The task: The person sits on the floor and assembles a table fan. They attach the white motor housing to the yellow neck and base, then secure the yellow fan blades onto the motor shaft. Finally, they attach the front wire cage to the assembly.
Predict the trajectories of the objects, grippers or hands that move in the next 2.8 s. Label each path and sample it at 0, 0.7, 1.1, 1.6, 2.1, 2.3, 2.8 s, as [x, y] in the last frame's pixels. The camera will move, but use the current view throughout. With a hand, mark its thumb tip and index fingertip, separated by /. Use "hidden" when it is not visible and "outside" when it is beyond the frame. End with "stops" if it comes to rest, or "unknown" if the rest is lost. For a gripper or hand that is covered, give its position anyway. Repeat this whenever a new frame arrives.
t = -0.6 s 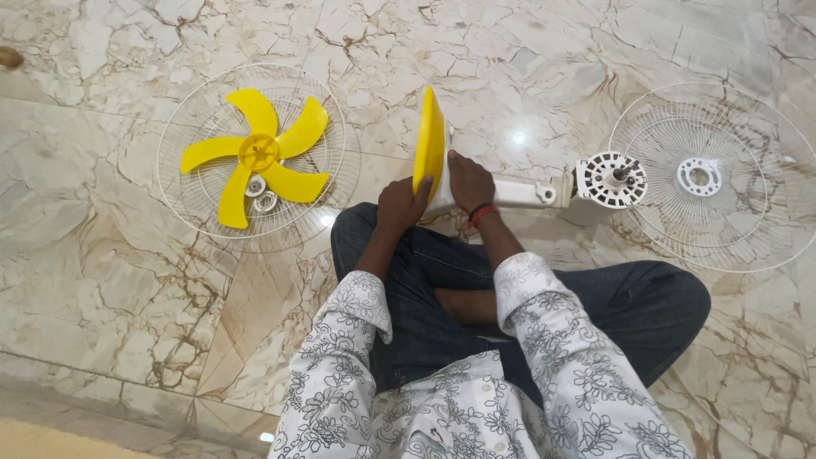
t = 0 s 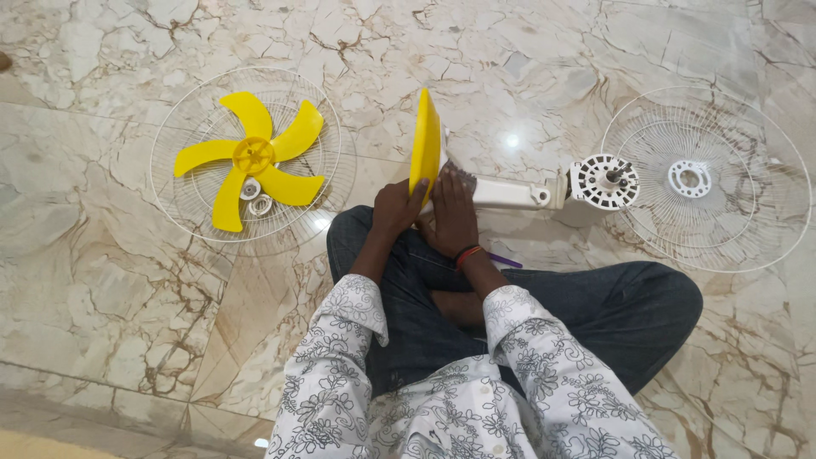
small grey cloth: [464, 180] hidden hidden hidden [451, 145] [458, 149] [476, 160]
right hand: [417, 218]/[439, 178] [472, 173]/[488, 187] [446, 140]/[449, 149] [456, 155]/[459, 145] [453, 116]/[455, 125] [447, 150]/[454, 133] [481, 151]/[476, 149]

